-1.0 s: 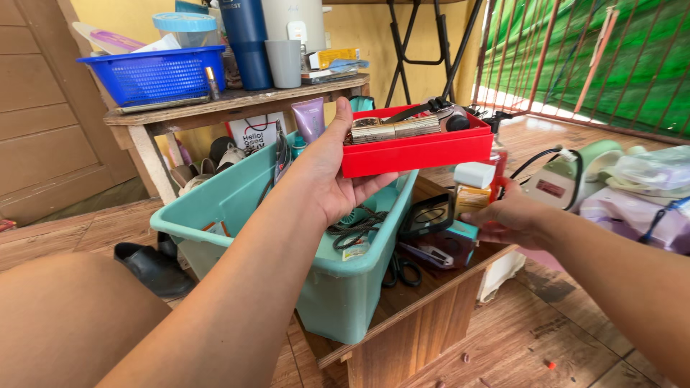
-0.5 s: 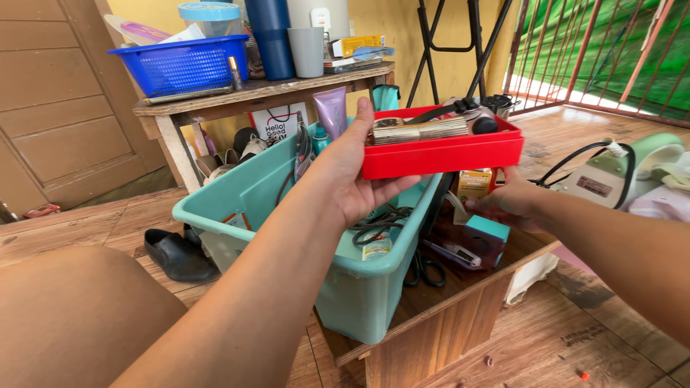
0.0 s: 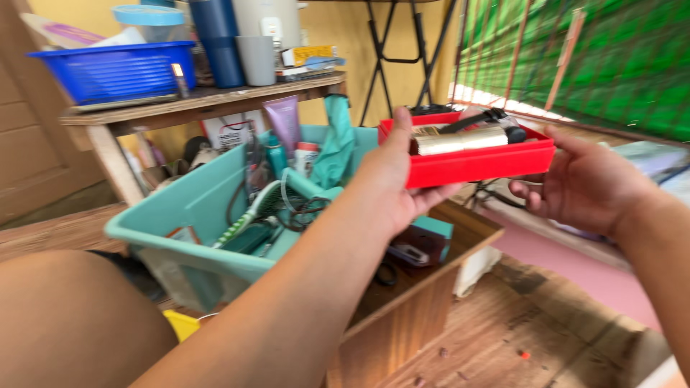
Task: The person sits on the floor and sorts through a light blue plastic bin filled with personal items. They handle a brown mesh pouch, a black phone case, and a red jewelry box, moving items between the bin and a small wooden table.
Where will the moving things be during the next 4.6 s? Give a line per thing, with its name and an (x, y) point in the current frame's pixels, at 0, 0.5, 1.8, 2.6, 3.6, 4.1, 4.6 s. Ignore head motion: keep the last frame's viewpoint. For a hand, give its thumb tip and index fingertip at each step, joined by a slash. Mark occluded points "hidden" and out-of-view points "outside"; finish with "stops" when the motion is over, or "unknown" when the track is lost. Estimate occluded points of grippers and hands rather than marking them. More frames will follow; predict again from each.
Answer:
red jewelry box: (466, 149) (548, 210) (481, 239) stops
bunch of dark cables: (302, 211) (302, 211) (331, 228) (303, 176) (387, 145) (349, 39) hidden
left hand: (400, 111)/(430, 139) (464, 171)/(484, 192) (343, 228)/(321, 210) (302, 92)/(307, 102) (393, 164)/(383, 162) outside unknown
right hand: (541, 130)/(510, 146) (597, 206)/(575, 213) (559, 183)/(564, 192) (492, 155)/(494, 155) (615, 50)/(620, 67) (525, 148)/(508, 160) (437, 197)/(433, 198)

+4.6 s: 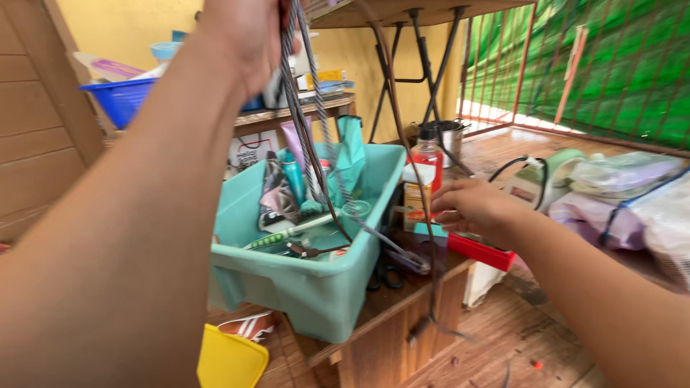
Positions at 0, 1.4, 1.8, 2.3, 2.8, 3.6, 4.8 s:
small teal and black box: (430, 234) (419, 230) (419, 230) (420, 223) (450, 201) (445, 208) (445, 208)
brown mesh pouch: (414, 260) (414, 260) (414, 260) (414, 260) (414, 260) (414, 260) (436, 183)
right hand: (433, 203)/(430, 205) (427, 235)/(428, 223) (426, 226)/(425, 217) (434, 231)/(443, 210) (458, 198)/(468, 192) (440, 212)/(439, 218) (479, 167)/(474, 157)

